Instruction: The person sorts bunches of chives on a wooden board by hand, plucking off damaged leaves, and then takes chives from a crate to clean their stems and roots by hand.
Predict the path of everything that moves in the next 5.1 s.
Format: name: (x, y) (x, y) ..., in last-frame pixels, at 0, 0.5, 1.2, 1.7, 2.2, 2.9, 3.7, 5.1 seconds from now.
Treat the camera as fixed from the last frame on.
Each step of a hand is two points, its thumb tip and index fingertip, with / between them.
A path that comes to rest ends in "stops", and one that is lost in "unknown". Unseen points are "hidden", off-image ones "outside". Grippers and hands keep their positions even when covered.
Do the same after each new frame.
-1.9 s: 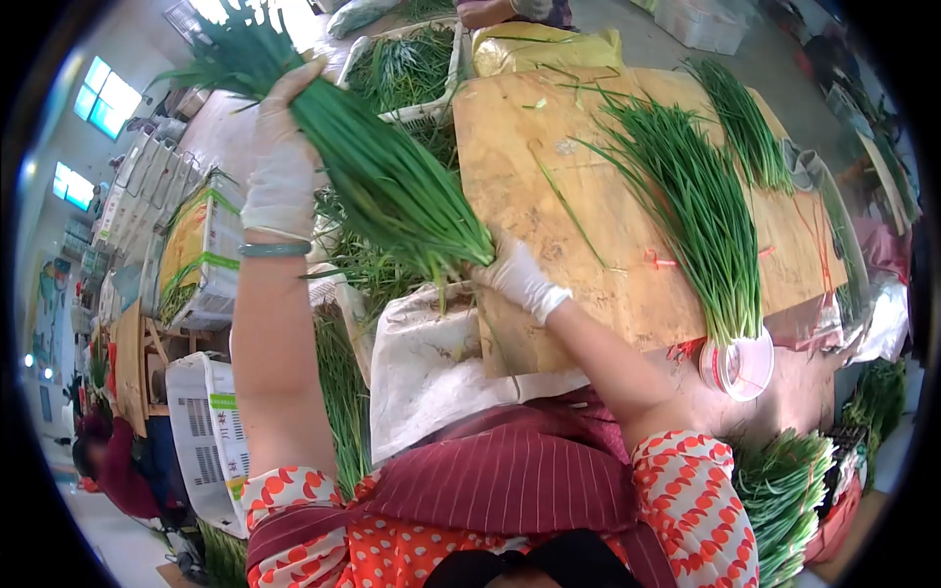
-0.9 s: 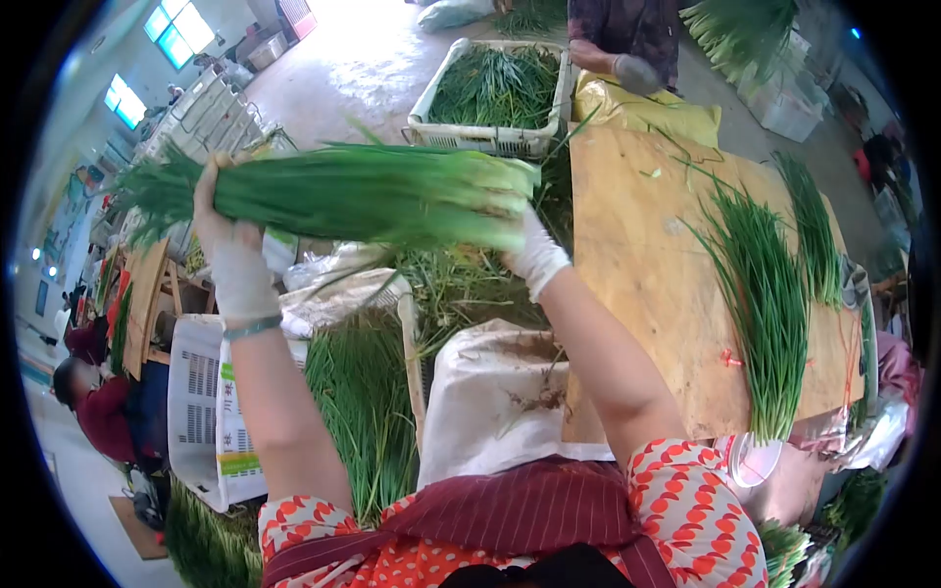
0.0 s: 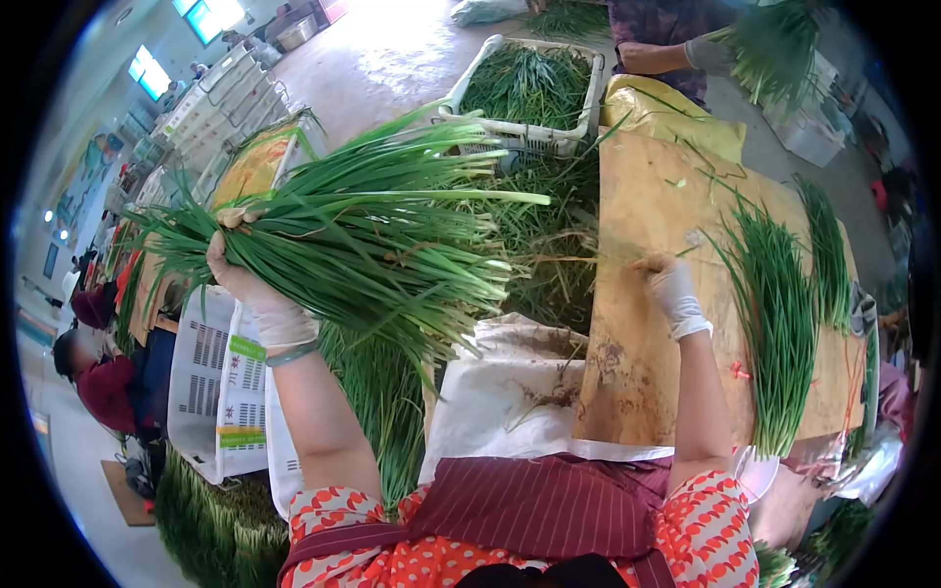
bunch of green chives: (353, 235) (332, 255) (329, 279) (320, 299) (323, 299) (294, 319) (298, 328) (301, 334)
left hand: (222, 235)/(231, 223) (198, 263)/(198, 250) (190, 303)/(192, 291) (195, 321)/(192, 309) (200, 321)/(201, 311) (184, 353)/(186, 343) (183, 374)/(180, 360) (190, 379)/(183, 361)
right hand: (638, 275)/(631, 266) (490, 300)/(491, 287) (476, 256)/(459, 237) (687, 179)/(673, 173) (478, 231)/(466, 217) (575, 219)/(572, 211) (418, 266)/(406, 255) (533, 256)/(528, 224)

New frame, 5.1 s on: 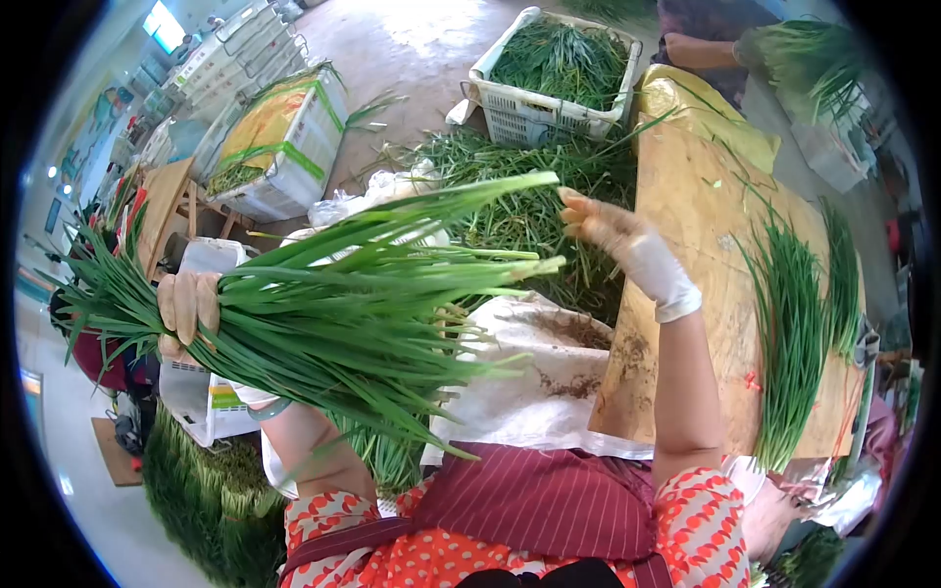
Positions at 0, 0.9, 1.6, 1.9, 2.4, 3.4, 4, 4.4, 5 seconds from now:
bunch of green chives: (316, 306) (321, 298) (306, 302) (312, 297) (315, 282) (344, 262) (339, 277) (340, 281) (339, 288)
left hand: (182, 356)/(174, 335) (184, 331)/(182, 317) (165, 335)/(164, 322) (168, 320)/(168, 309) (159, 311)/(158, 298) (198, 255)/(206, 239) (207, 261)/(212, 249) (217, 257)/(221, 246) (216, 265)/(220, 253)
right hand: (582, 240)/(578, 204) (519, 201)/(502, 208) (549, 148)/(512, 136) (495, 196)/(481, 185) (575, 155)/(564, 137) (557, 204)/(549, 203) (466, 237)/(467, 239) (588, 226)/(590, 195) (533, 166)/(514, 173)

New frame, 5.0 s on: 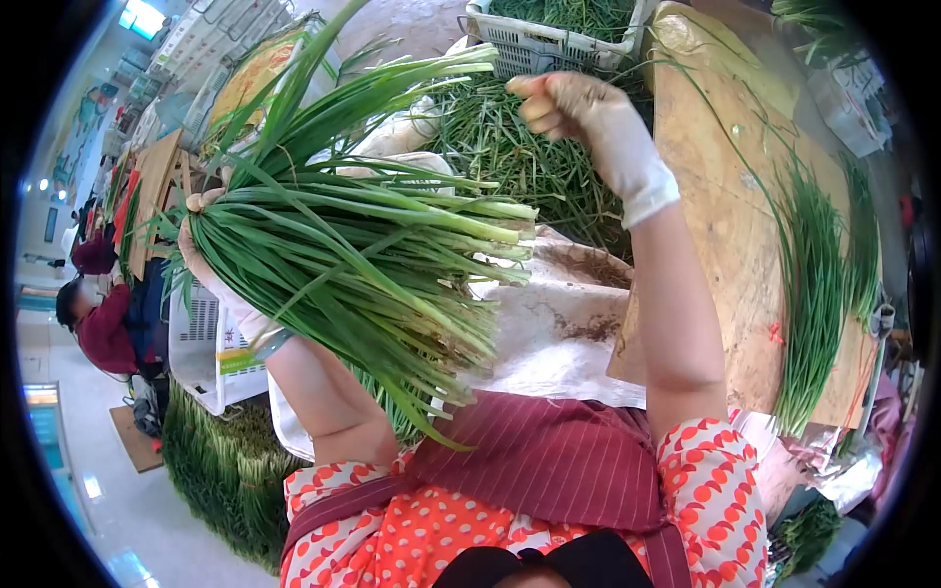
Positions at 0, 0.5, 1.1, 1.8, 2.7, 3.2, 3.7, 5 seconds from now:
bunch of green chives: (326, 228) (341, 213) (318, 220) (319, 221) (321, 220) (317, 214) (331, 222) (324, 231)
left hand: (192, 221)/(194, 208) (208, 211)/(214, 188) (180, 248)/(180, 231) (182, 260)/(181, 239) (186, 264)/(184, 247) (186, 256)/(183, 240) (187, 265)/(185, 246) (189, 264)/(185, 248)
right hand: (541, 70)/(518, 83) (514, 114)/(500, 111) (592, 132)/(582, 123) (456, 171)/(474, 153) (446, 153)/(450, 144) (445, 164)/(447, 144) (521, 176)/(508, 132) (514, 203)/(484, 187)

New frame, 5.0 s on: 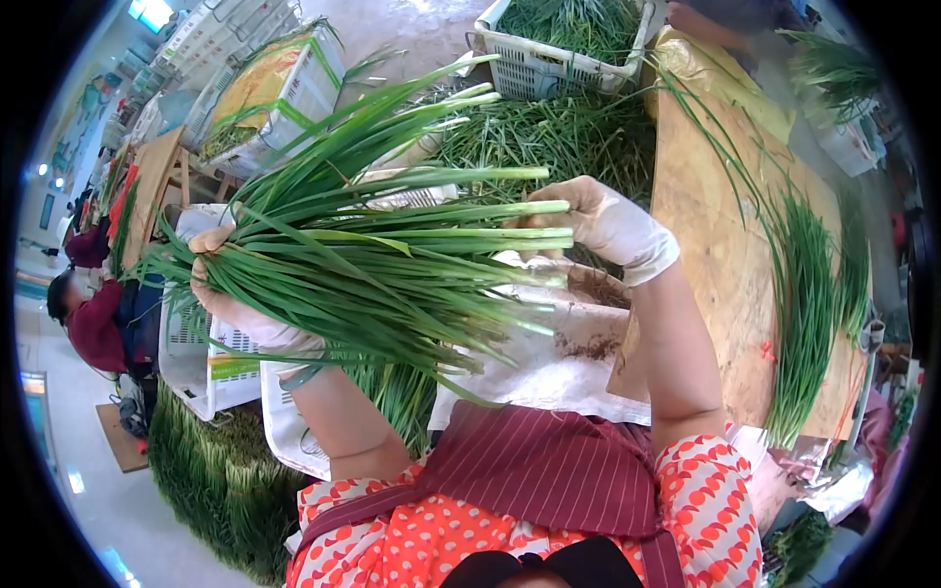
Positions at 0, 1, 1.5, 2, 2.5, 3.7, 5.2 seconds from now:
bunch of green chives: (338, 243) (318, 234) (322, 234) (326, 245) (328, 248) (346, 239) (332, 243)
left hand: (196, 268)/(194, 251) (197, 262)/(195, 244) (205, 268)/(200, 249) (198, 257)/(196, 236) (198, 273)/(193, 252) (211, 257)/(212, 243) (205, 262)/(205, 252)
right hand: (536, 227)/(505, 210) (407, 195)/(401, 165) (640, 118)/(609, 116) (341, 156)/(336, 168) (557, 208)/(557, 184) (659, 144)/(635, 136) (564, 140)/(541, 153)

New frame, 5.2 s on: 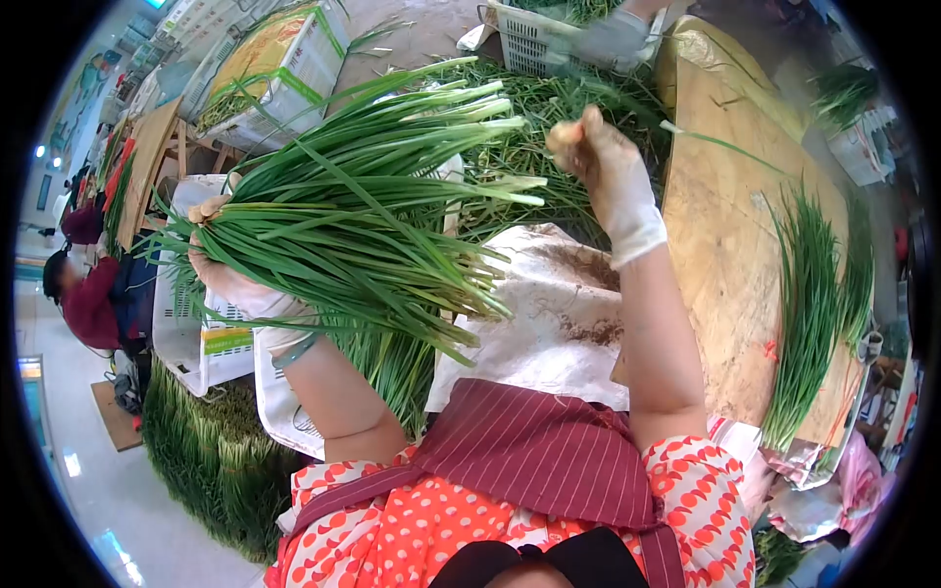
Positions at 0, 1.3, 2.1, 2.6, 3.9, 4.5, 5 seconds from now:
bunch of green chives: (331, 213) (342, 214) (340, 214) (345, 209) (492, 76) outside outside
left hand: (194, 235)/(194, 224) (215, 227)/(216, 215) (211, 226)/(210, 210) (207, 220)/(210, 207) outside unknown
right hand: (588, 115)/(560, 128) (608, 156)/(608, 130) (504, 208)/(497, 189) (592, 157)/(577, 157) (549, 135)/(491, 87) (575, 247)/(582, 187) (554, 165)/(515, 115)

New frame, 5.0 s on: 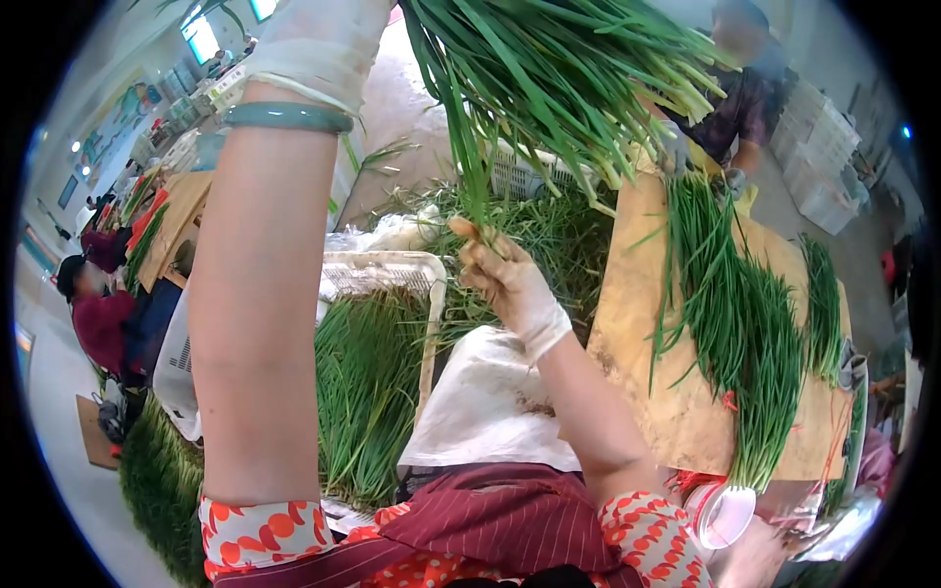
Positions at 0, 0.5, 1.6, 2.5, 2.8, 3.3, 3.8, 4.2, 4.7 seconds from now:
bunch of green chives: (507, 51) (484, 53) (351, 65) (358, 194) (311, 141) (333, 148) (332, 218) (339, 265) (328, 254)
left hand: (344, 28)/(337, 11) (314, 20)/(309, 2) (238, 45)/(236, 22) (214, 96)/(213, 64) (209, 103)/(207, 73) (211, 124)/(205, 100) (212, 218)/(221, 201) (237, 252)/(249, 240) (229, 301)/(234, 278)
right hand: (470, 253)/(457, 227) (540, 338)/(537, 381) (417, 290)/(420, 234) (463, 409)/(465, 400) (485, 326)/(481, 318) (475, 188)/(468, 176) (550, 287)/(541, 280) (453, 198)/(450, 200) (413, 283)/(396, 278)

